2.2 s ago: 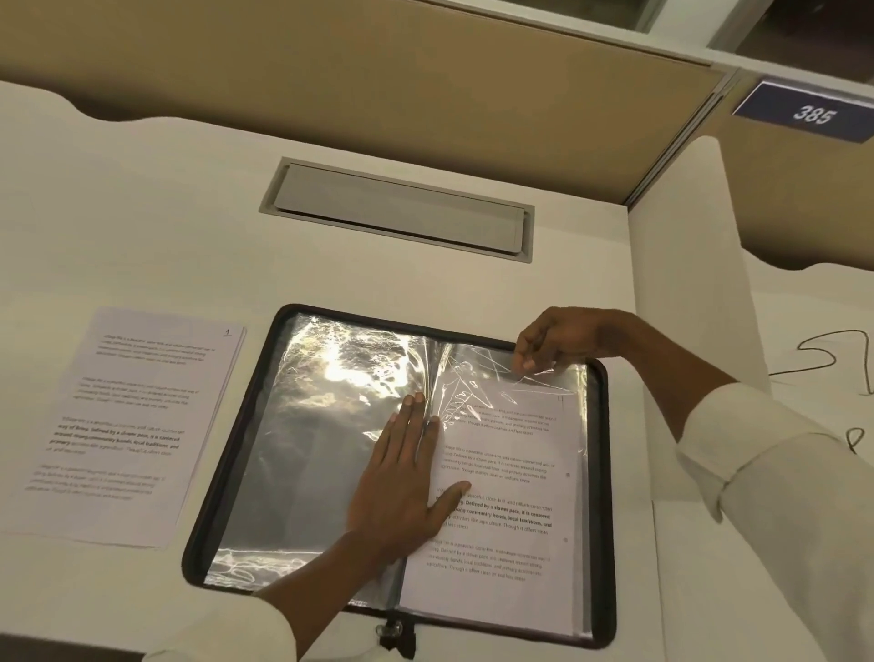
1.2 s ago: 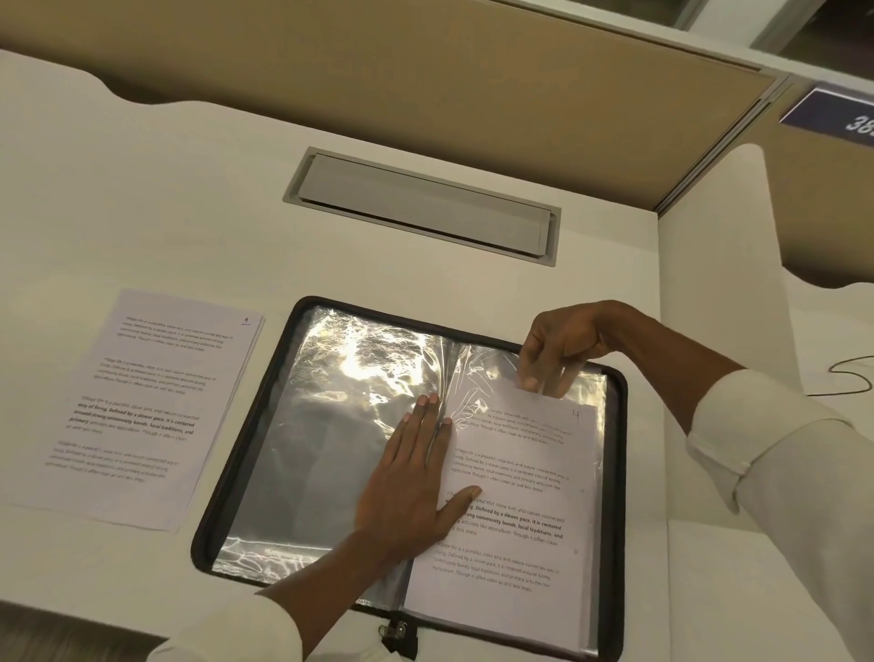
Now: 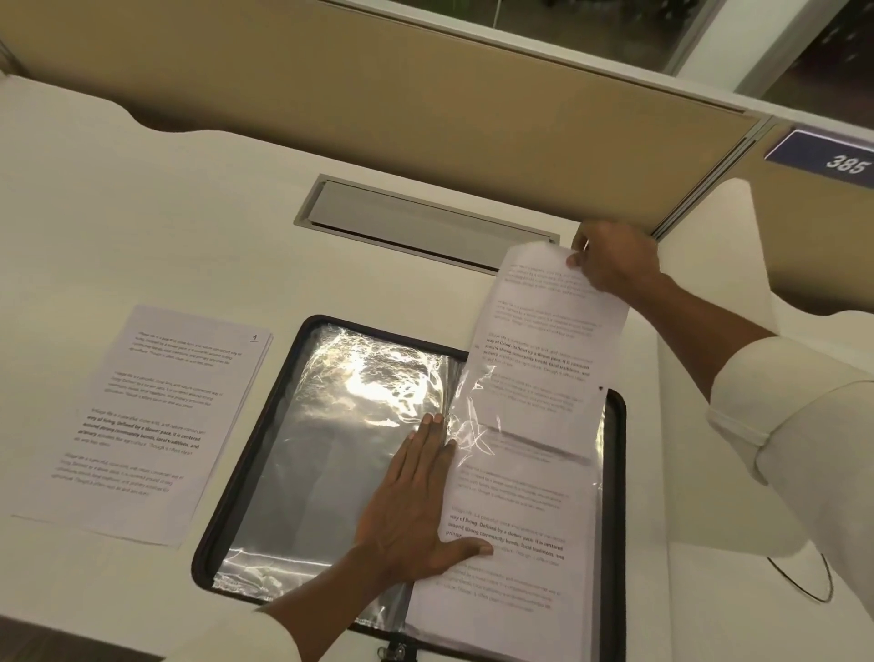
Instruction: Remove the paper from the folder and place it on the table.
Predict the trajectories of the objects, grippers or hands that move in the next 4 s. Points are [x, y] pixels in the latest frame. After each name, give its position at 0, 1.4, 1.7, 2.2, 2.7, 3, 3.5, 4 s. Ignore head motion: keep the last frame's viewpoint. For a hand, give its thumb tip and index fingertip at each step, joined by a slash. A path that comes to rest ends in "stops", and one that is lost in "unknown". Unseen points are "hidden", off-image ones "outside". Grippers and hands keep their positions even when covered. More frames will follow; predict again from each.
printed paper sheet marked 4: [541, 349] [280, 393] [170, 408] [159, 420] [167, 421] [153, 418] stops
clear plastic sleeve: [516, 505] [516, 505] [516, 505] [516, 505] [516, 505] [516, 505] [520, 516] [492, 505]
left hand: [494, 541]/[449, 431] [191, 408]/[196, 417] [60, 411]/[70, 423] [90, 392]/[74, 402] [100, 412]/[62, 388] [213, 431]/[200, 435] [427, 572]/[433, 495] [466, 562]/[446, 509]
right hand: [571, 260]/[580, 254] [368, 286]/[379, 261] [240, 408]/[253, 382] [202, 430]/[219, 423] [189, 413]/[240, 393] [268, 466]/[301, 448] [475, 583]/[561, 599] [470, 600]/[494, 554]

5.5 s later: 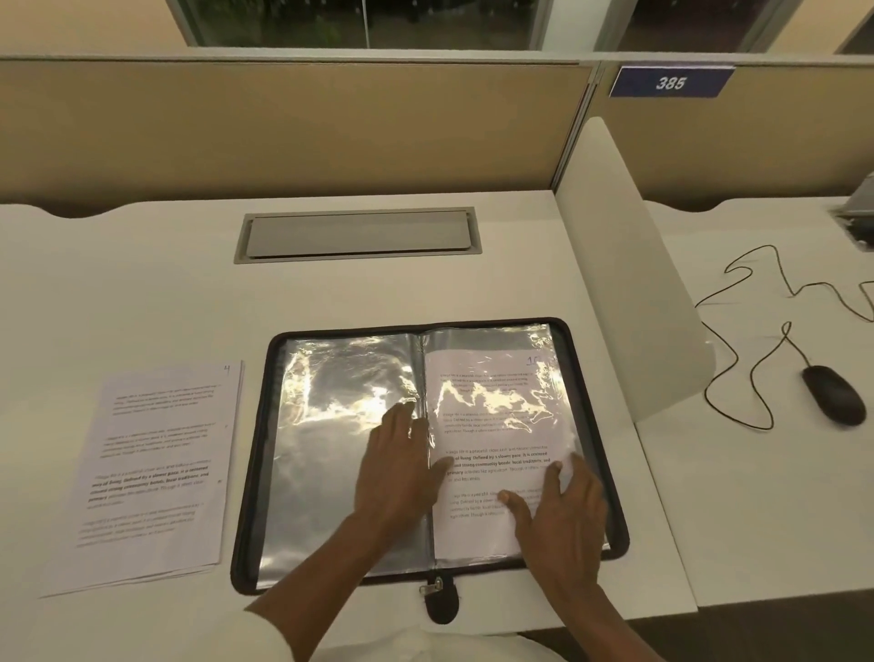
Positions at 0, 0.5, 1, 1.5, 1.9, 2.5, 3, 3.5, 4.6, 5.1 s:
printed paper sheet marked 10: [505, 450] [505, 450] [505, 450] [505, 450] [505, 450] [505, 450] [501, 447] [499, 420] [472, 212] [397, 335]
left hand: [452, 456]/[425, 411] [477, 466]/[437, 402] [483, 472]/[438, 399] [482, 471]/[438, 399] [487, 456]/[441, 405] [457, 336]/[463, 350] [454, 333]/[457, 348] [510, 404]/[445, 371] [488, 397]/[426, 365] [341, 365]/[332, 361]
right hand: [502, 493]/[552, 470] [516, 460]/[571, 432] [521, 370]/[546, 380] [481, 309]/[489, 325] [494, 335]/[488, 332] [475, 330]/[471, 329] [487, 346]/[491, 342] [491, 327]/[493, 321] [474, 149]/[477, 135] [395, 234]/[387, 225]

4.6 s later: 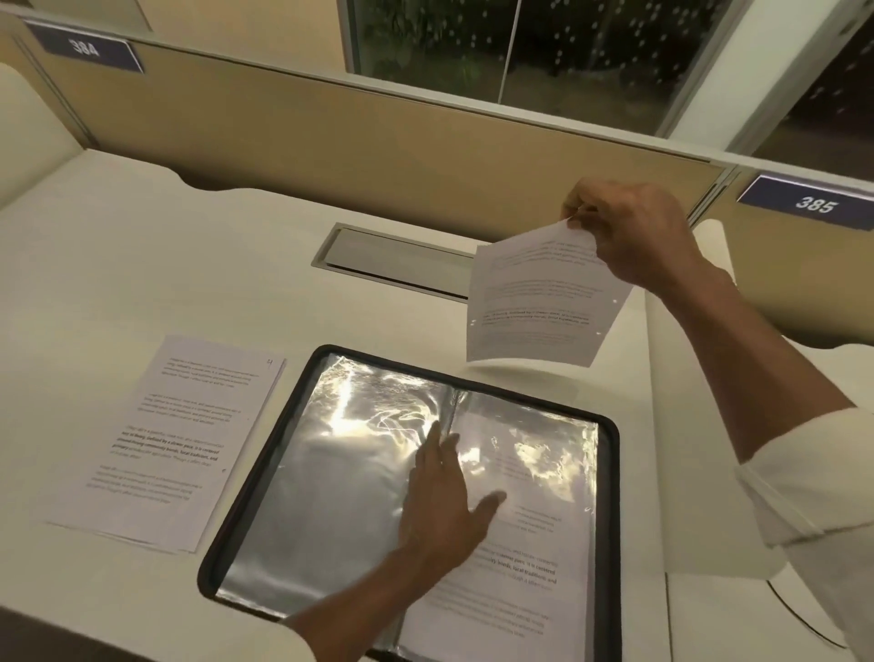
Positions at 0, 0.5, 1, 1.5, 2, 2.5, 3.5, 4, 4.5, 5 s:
printed paper sheet marked 10: [546, 296] [425, 406] [223, 424] [168, 435] [178, 440] [169, 436] stops
clear plastic sleeve: [516, 532] [516, 532] [516, 532] [516, 532] [516, 532] [516, 532] [503, 539] [463, 530] [360, 498] [354, 491]
left hand: [506, 488]/[453, 427] [363, 412]/[358, 403] [149, 429]/[158, 418] [115, 411]/[105, 420] [132, 416]/[109, 412] [224, 431]/[215, 419] [460, 586]/[447, 534] [437, 480]/[412, 511] [359, 496]/[350, 512] [290, 495]/[268, 493]
right hand: [568, 230]/[575, 218] [457, 300]/[451, 292] [312, 404]/[317, 392] [208, 441]/[225, 433] [209, 441]/[248, 419] [300, 496]/[309, 478] [493, 617]/[537, 586] [411, 624]/[390, 588] [389, 614]/[398, 594] [527, 542]/[569, 518]

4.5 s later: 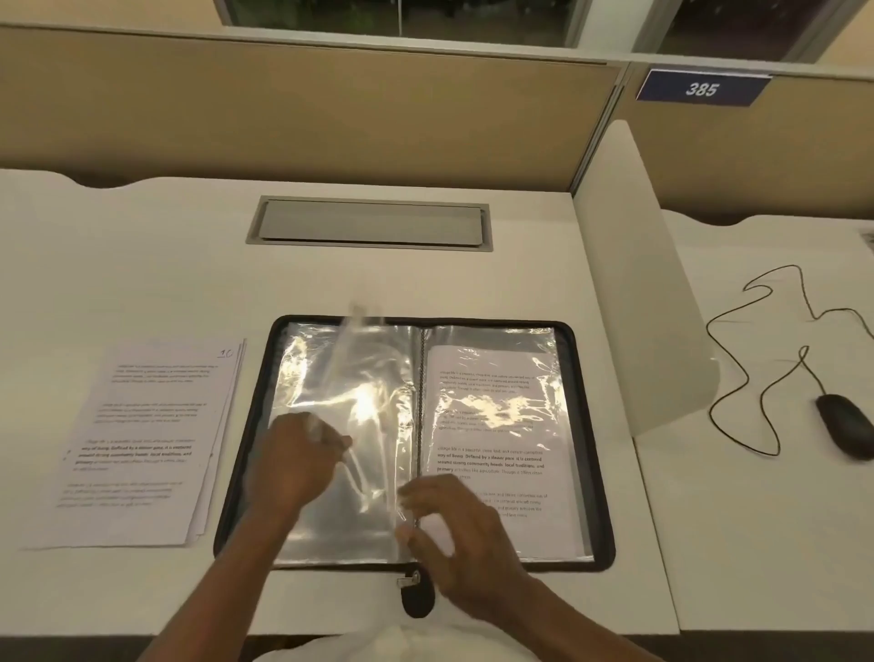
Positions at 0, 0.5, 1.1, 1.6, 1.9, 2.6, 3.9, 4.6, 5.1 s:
printed paper sheet marked 6: [503, 450] [503, 450] [503, 450] [503, 450] [503, 450] [503, 450] [496, 453] [497, 451] [499, 406]
left hand: [351, 436]/[345, 450] [284, 457]/[262, 460] [490, 449]/[447, 383] [484, 447]/[446, 386] [482, 447]/[447, 386] [479, 446]/[446, 388] [481, 444]/[442, 386] [487, 453]/[436, 382] [489, 460]/[446, 387]
right hand: [402, 517]/[406, 500] [512, 441]/[544, 412] [495, 380]/[537, 351] [485, 359]/[496, 348] [472, 326]/[481, 323] [498, 360]/[530, 350] [501, 357]/[502, 340] [491, 359]/[493, 347] [496, 297]/[498, 296]

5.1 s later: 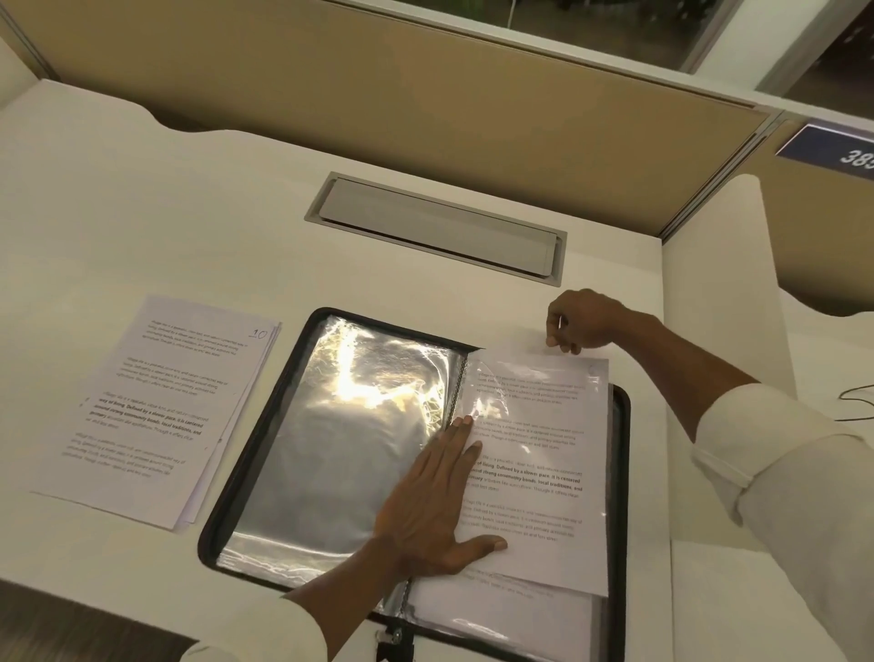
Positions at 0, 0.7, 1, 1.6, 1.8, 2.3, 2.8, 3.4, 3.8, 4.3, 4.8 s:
printed paper sheet marked 6: [529, 464] [525, 464] [528, 454] [558, 347] [570, 298] [559, 278] [438, 364] [182, 412] [140, 411] [163, 407] [166, 409]
left hand: [508, 534]/[478, 436] [509, 530]/[473, 431] [507, 532]/[472, 431] [506, 529]/[476, 436] [506, 529]/[477, 439] [505, 524]/[481, 445] [380, 349]/[314, 288] outside outside [105, 379]/[86, 370] [108, 374]/[87, 367]
right hand: [554, 342]/[557, 343] [539, 377]/[541, 363] [543, 361]/[547, 355] [601, 267]/[607, 264] [623, 225]/[629, 219] [613, 201]/[619, 194] [464, 305]/[467, 305] [250, 332]/[262, 298] [210, 389]/[225, 370] [207, 402]/[226, 394] [200, 420]/[233, 395]

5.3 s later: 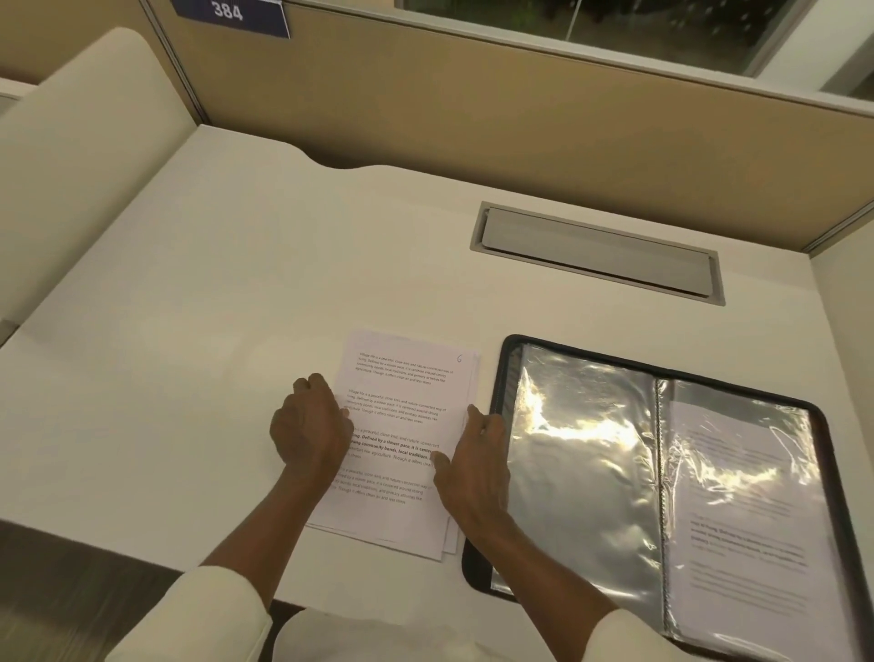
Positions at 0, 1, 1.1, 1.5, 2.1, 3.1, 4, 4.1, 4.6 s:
clear plastic sleeve: [748, 519] [748, 519] [745, 523] [726, 513] [611, 491] [612, 467] stops
left hand: [341, 409]/[321, 397] [662, 550]/[636, 501] [670, 549]/[629, 489] [690, 522]/[648, 505] [612, 474]/[611, 478] [706, 479]/[660, 440] [766, 381]/[744, 439] [753, 391]/[736, 431] [761, 430]/[752, 435]
right hand: [434, 450]/[466, 413] [749, 598]/[850, 623] [756, 597]/[840, 630] [750, 597]/[768, 567] [702, 651]/[697, 626] [770, 454]/[800, 437] [779, 439]/[796, 435] [781, 439]/[801, 432] [754, 399]/[759, 403]

